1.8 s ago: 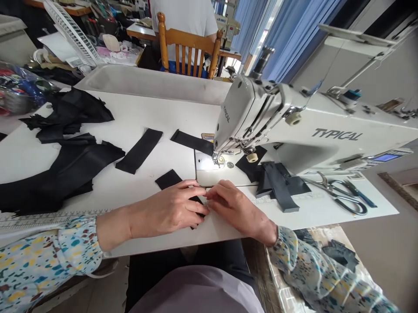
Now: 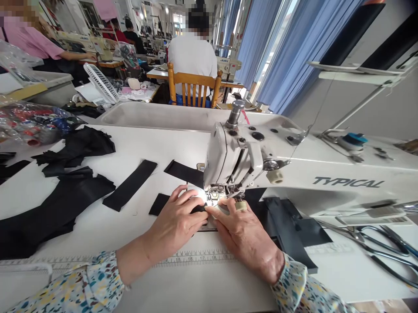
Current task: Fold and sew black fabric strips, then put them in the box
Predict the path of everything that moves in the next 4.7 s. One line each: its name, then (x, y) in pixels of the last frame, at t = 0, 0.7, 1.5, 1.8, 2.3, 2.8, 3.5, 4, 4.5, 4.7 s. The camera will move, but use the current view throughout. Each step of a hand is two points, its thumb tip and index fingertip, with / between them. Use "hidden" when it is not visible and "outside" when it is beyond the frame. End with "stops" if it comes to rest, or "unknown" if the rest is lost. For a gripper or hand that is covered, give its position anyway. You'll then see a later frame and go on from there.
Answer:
black fabric strip: (176, 209) (177, 207) (182, 207) (178, 208) (182, 212) (177, 217) (178, 221) (180, 224) (180, 228) (183, 228)
left hand: (205, 212)/(203, 222) (203, 213)/(200, 223) (202, 228)/(203, 225) (197, 224)/(199, 229) (186, 238)/(195, 229) (180, 242)/(186, 229) (180, 247)/(185, 248) (178, 255)/(185, 254) (179, 262)/(179, 271) (176, 261)/(180, 270)
right hand: (218, 218)/(206, 208) (218, 219)/(207, 209) (215, 223)/(211, 227) (212, 226)/(206, 226) (205, 239)/(198, 233) (197, 245)/(190, 240) (196, 247)/(189, 254) (198, 253)/(191, 261) (203, 258)/(197, 268) (202, 256)/(196, 268)

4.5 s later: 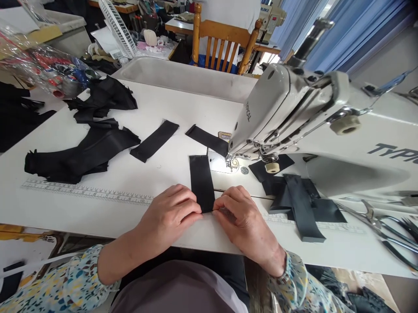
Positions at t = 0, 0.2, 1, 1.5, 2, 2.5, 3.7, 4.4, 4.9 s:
black fabric strip: (202, 183) (204, 183) (206, 182) (206, 183) (207, 184) (206, 183) (203, 182) (198, 181) (199, 169)
left hand: (200, 208)/(200, 215) (198, 207)/(201, 215) (196, 203)/(192, 214) (196, 203)/(192, 214) (195, 205)/(190, 213) (194, 206)/(207, 206) (204, 203)/(200, 217) (204, 209)/(211, 227) (226, 179)/(234, 184)
right hand: (221, 210)/(216, 216) (220, 208)/(215, 216) (221, 209)/(220, 215) (220, 209)/(218, 216) (221, 208)/(220, 215) (222, 208)/(218, 210) (220, 207)/(219, 209) (227, 200)/(222, 201) (246, 196)/(231, 182)

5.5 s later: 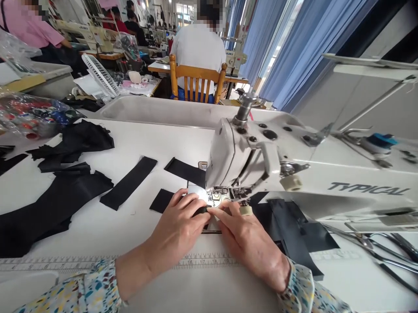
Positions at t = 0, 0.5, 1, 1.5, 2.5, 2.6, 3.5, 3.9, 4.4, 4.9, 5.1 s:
black fabric strip: (178, 206) (178, 205) (179, 205) (178, 203) (176, 210) (176, 209) (178, 207) (178, 209) (178, 213) (184, 218) (182, 239)
left hand: (204, 213)/(209, 221) (202, 215)/(207, 221) (205, 208)/(209, 215) (206, 208)/(211, 215) (202, 211)/(207, 217) (201, 211)/(207, 216) (205, 209)/(209, 215) (205, 212)/(209, 218) (203, 229)/(208, 236) (196, 244)/(202, 231) (186, 260)/(190, 231)
right hand: (223, 220)/(207, 210) (227, 221)/(209, 211) (224, 212)/(209, 204) (224, 213)/(208, 202) (222, 217)/(208, 205) (223, 217)/(208, 204) (222, 215)/(209, 205) (223, 218)/(209, 209) (218, 220)/(210, 214) (213, 239)/(212, 245) (202, 267)/(194, 246)

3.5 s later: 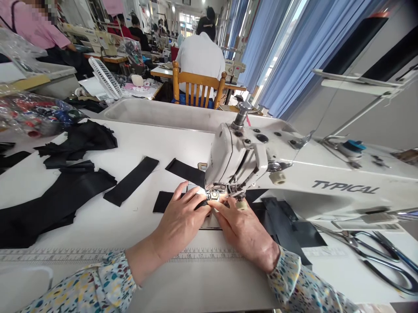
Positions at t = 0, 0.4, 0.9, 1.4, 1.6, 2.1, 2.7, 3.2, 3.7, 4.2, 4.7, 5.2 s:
black fabric strip: (179, 203) (179, 206) (178, 209) (185, 212) (183, 230) (175, 255) (176, 259) (173, 259) (172, 257) (175, 255) (173, 252) (171, 248)
left hand: (204, 206)/(208, 211) (204, 208)/(207, 214) (201, 224)/(206, 231) (195, 236)/(202, 225) (187, 249)/(191, 224) (171, 265)/(176, 230) (176, 266)/(182, 242) (174, 263)/(183, 260) (175, 261)/(182, 264) (176, 261)/(173, 270) (175, 257)/(171, 266) (166, 251)/(171, 244)
right hand: (220, 212)/(208, 202) (220, 214)/(207, 206) (216, 216)/(208, 211) (211, 232)/(210, 237) (201, 255)/(195, 236) (190, 258)/(191, 261) (186, 262)/(186, 265) (190, 261)/(189, 250) (190, 259)/(187, 265) (192, 258)/(191, 267) (191, 252)/(191, 261) (190, 244)/(188, 249)

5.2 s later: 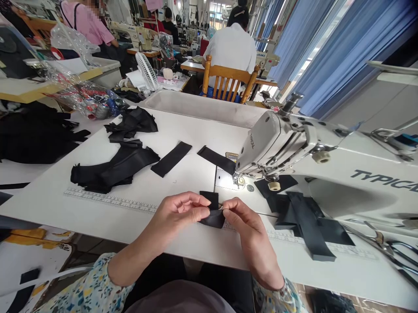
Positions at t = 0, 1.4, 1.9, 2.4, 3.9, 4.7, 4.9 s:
black fabric strip: (212, 210) (206, 202) (209, 206) (209, 205) (208, 210) stops
left hand: (210, 208)/(211, 206) (200, 197)/(194, 202) (205, 205)/(205, 189) (204, 202)/(204, 185) (208, 206)/(208, 191) (210, 211)/(213, 209) (209, 210)/(214, 212)
right hand: (226, 209)/(223, 213) (218, 196)/(215, 204) (218, 201)/(218, 210) (215, 207)/(217, 218) (220, 211)/(218, 210) (226, 214)/(218, 213) (225, 214)/(218, 216)

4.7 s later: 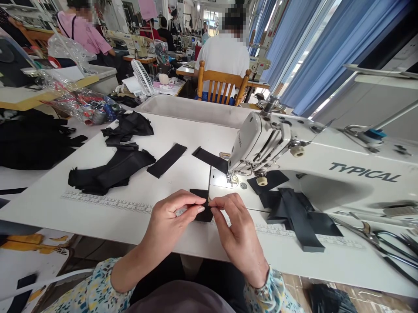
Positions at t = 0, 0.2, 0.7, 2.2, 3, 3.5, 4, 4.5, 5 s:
black fabric strip: (201, 205) (202, 206) (197, 204) (195, 213) stops
left hand: (202, 206)/(205, 204) (202, 206)/(207, 207) (198, 197)/(193, 201) (187, 238)/(191, 249) (188, 234)/(187, 245) (188, 233)/(186, 245) (187, 234)/(186, 246) (186, 238)/(202, 250) (188, 240)/(199, 252)
right hand: (217, 209)/(210, 208) (217, 209)/(210, 211) (209, 195)/(207, 203) (211, 238)/(207, 245) (212, 237)/(212, 245) (213, 236)/(212, 244) (213, 237)/(212, 245) (215, 237)/(209, 236) (215, 237)/(208, 234)

